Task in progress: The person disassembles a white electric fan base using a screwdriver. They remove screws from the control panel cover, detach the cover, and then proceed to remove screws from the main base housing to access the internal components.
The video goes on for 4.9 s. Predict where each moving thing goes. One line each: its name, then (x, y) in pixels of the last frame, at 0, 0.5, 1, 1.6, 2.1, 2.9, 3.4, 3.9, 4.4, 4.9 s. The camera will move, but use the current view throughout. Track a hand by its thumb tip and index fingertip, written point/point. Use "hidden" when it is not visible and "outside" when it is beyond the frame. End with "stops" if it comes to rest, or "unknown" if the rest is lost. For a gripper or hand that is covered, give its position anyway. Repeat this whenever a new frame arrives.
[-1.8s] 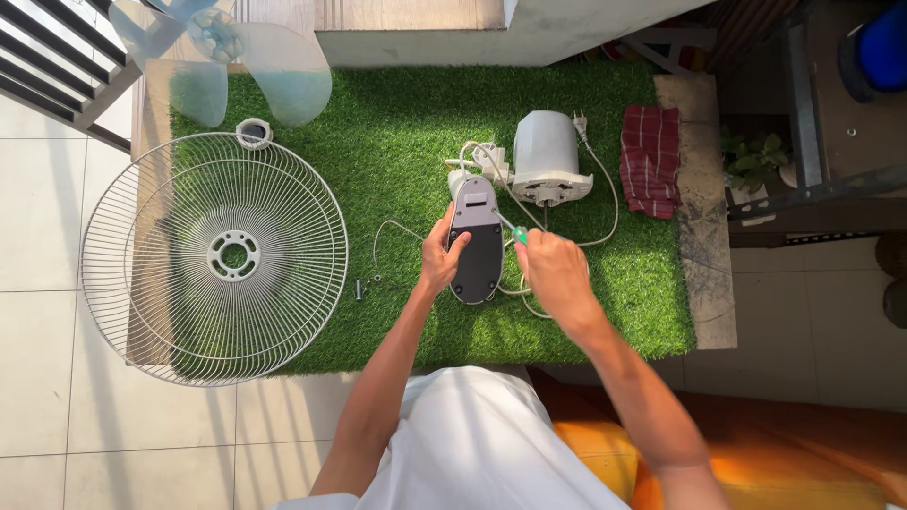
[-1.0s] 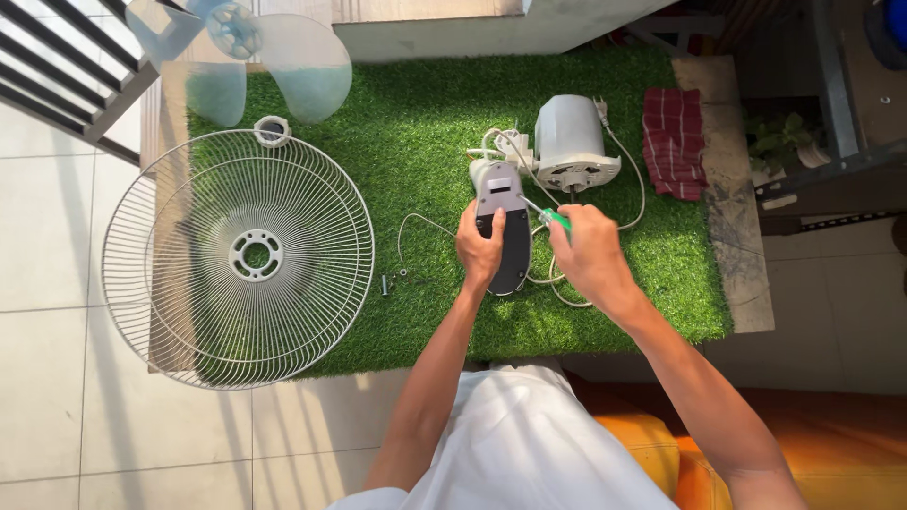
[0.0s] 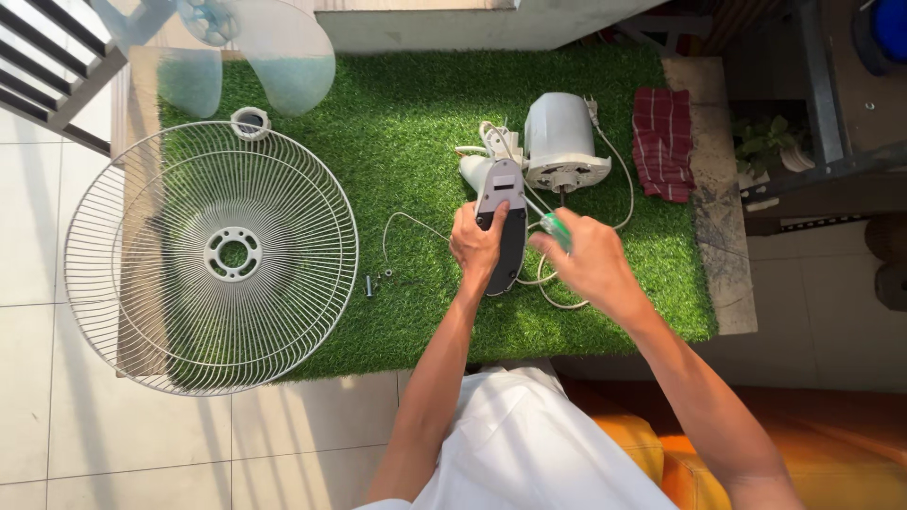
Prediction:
green-handled screwdriver: (553, 225) (557, 221) (554, 230) (564, 220) (562, 219) (561, 225) (563, 222) (566, 220) (564, 217) (571, 213)
right hand: (539, 238)/(560, 213) (564, 233)/(575, 232) (549, 248)/(558, 218) (579, 218)/(574, 221) (564, 233)/(570, 222) (574, 231)/(583, 248) (563, 243)/(571, 223) (568, 226)/(582, 243) (562, 232)/(575, 223) (568, 213)/(577, 226)

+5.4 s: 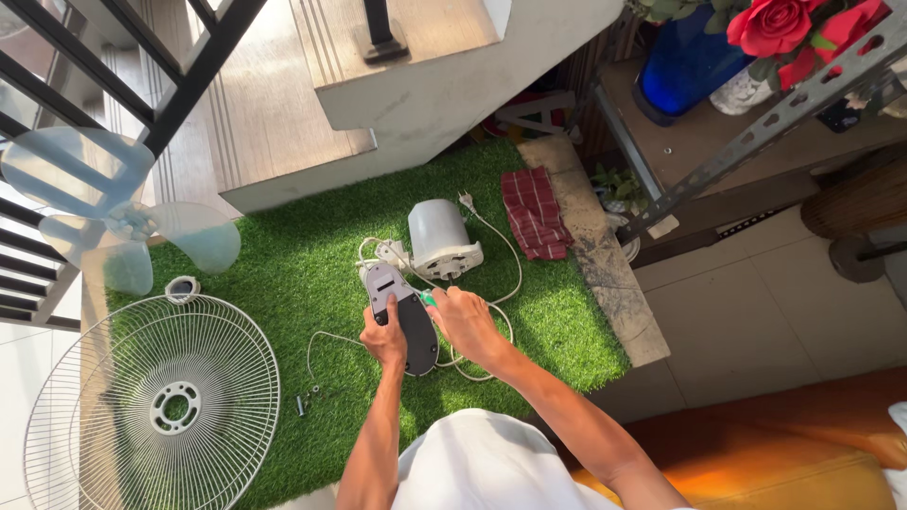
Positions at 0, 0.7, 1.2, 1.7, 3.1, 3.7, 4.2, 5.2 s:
left hand: (391, 298)/(383, 306) (393, 299)/(382, 307) (391, 298)/(381, 308) (393, 296)/(383, 305) (399, 301)/(388, 311) (391, 304)/(382, 310) (392, 308)/(383, 311) (408, 299)/(404, 286)
right hand: (428, 310)/(438, 302) (426, 300)/(445, 306) (444, 304)/(445, 285) (431, 302)/(447, 303) (429, 320)/(430, 284) (429, 329)/(418, 310) (431, 320)/(442, 308) (427, 318)/(427, 294)

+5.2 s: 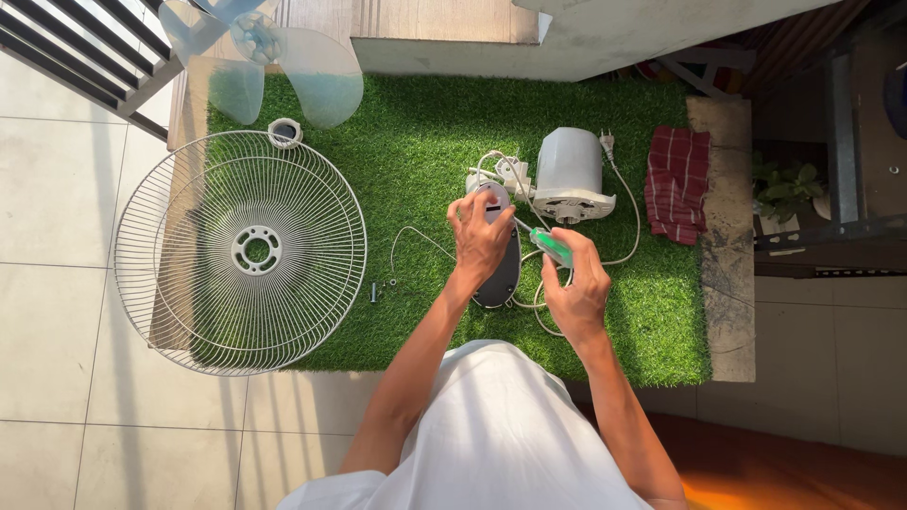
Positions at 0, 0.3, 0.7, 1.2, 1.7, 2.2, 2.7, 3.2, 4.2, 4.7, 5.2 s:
green-handled screwdriver: (540, 238) (543, 235) (540, 237) (543, 240) (541, 238) (519, 249) (507, 264) (456, 279) (454, 279) (459, 276) (451, 262)
small screw: hidden hidden hidden (510, 213) (425, 232) (362, 300) hidden hidden hidden hidden hidden
left hand: (511, 223)/(513, 208) (511, 217)/(515, 212) (512, 218)/(509, 212) (513, 211)/(504, 209) (428, 238)/(424, 231) (364, 302)/(358, 300) (409, 293)/(406, 286) (464, 281)/(467, 268) (465, 287)/(458, 262) (461, 286)/(460, 264) (456, 270)/(463, 273)
right hand: (544, 256)/(558, 232) (540, 247)/(561, 231) (539, 248)/(553, 236) (547, 253)/(555, 234) (561, 246)/(564, 236) (544, 259)/(540, 253) (519, 282)/(509, 261) (494, 292)/(486, 284) (496, 225)/(496, 210) (493, 227)/(497, 208) (482, 226)/(497, 203)

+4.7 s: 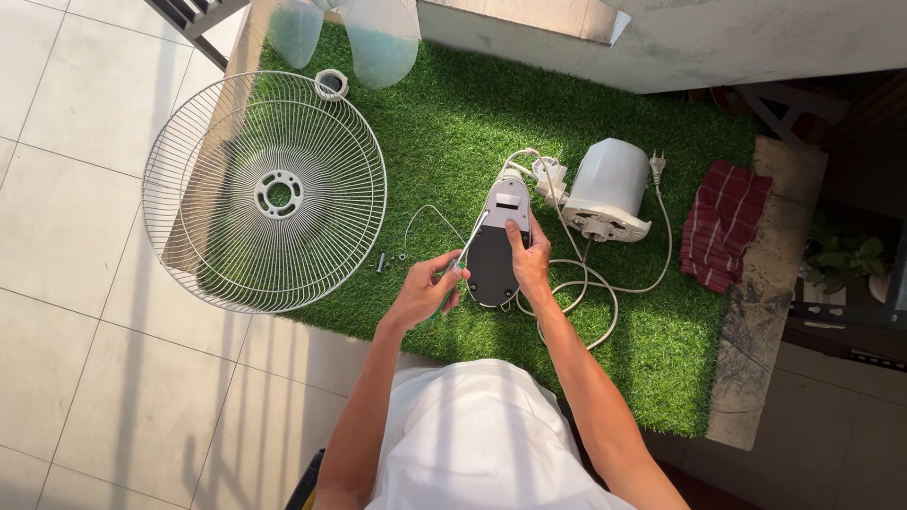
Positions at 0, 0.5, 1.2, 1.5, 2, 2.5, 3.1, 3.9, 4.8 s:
green-handled screwdriver: (461, 264) (455, 248) (469, 230) (466, 232) (454, 232) (476, 233) (478, 232) (467, 223) (466, 225)
left hand: (460, 274)/(465, 252) (458, 257)/(465, 262) (467, 259)/(465, 243) (467, 249)/(462, 239) (453, 236)/(448, 228) (462, 264)/(482, 234) (468, 262)/(471, 254) (476, 240)/(467, 236) (474, 237)/(467, 213)
right hand: (508, 224)/(519, 205) (498, 220)/(520, 200) (499, 217)/(522, 196) (499, 215)/(520, 195) (502, 211)/(522, 193) (504, 216)/(526, 195) (509, 207)/(527, 176) (500, 194)/(529, 178) (501, 194)/(532, 177)

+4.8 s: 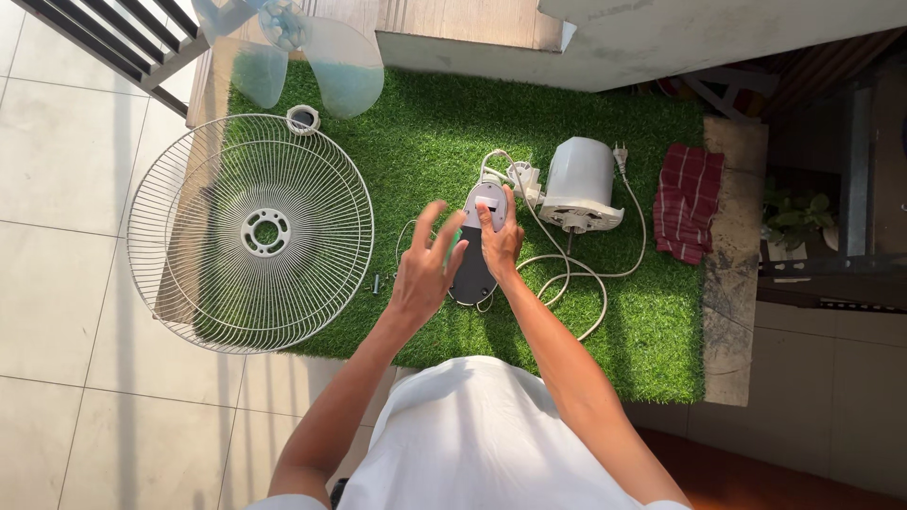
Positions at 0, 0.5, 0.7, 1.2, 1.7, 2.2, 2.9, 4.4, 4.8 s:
left hand: (464, 248)/(454, 226) (445, 269)/(450, 251) (458, 255)/(442, 248) (464, 263)/(455, 254) (461, 262)/(446, 239) (464, 278)/(463, 259) (462, 253)/(444, 244) (421, 274)/(445, 249) (450, 261)/(443, 240)

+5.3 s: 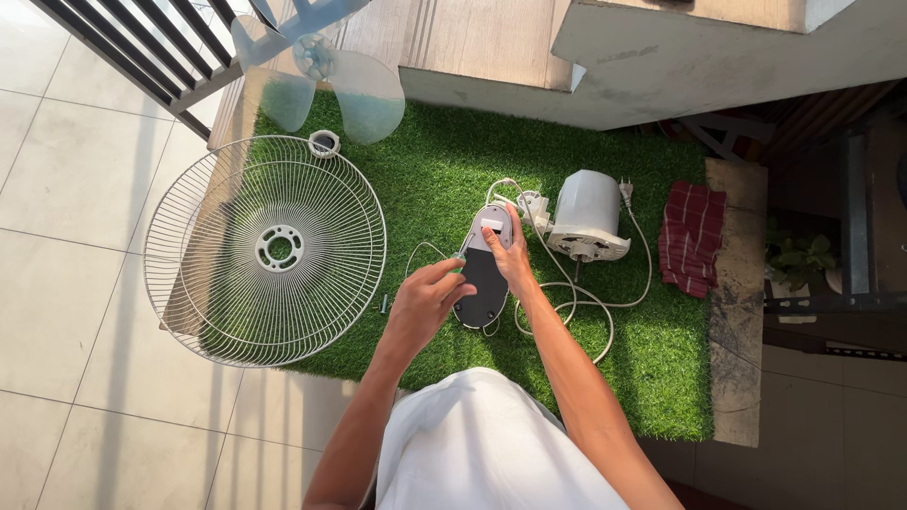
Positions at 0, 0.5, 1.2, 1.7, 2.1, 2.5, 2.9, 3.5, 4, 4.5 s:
green-handled screwdriver: (458, 264) (473, 263) (500, 264) (515, 275) (515, 273) (503, 283) (497, 285) (485, 290) (476, 284) (467, 278)
left hand: (475, 290)/(465, 279) (465, 293)/(476, 272) (506, 286)/(514, 273) (518, 288)/(522, 273) (508, 287)/(522, 269) (515, 292)/(509, 272) (497, 302)/(502, 295) (475, 323)/(497, 304) (483, 298)/(469, 278) (468, 299)/(462, 274)
right hand: (484, 229)/(506, 203) (489, 232)/(508, 206) (489, 242)/(505, 214) (491, 245)/(505, 217) (492, 244)/(508, 216) (489, 244)/(507, 216) (494, 249)/(509, 212) (493, 230)/(509, 214) stops

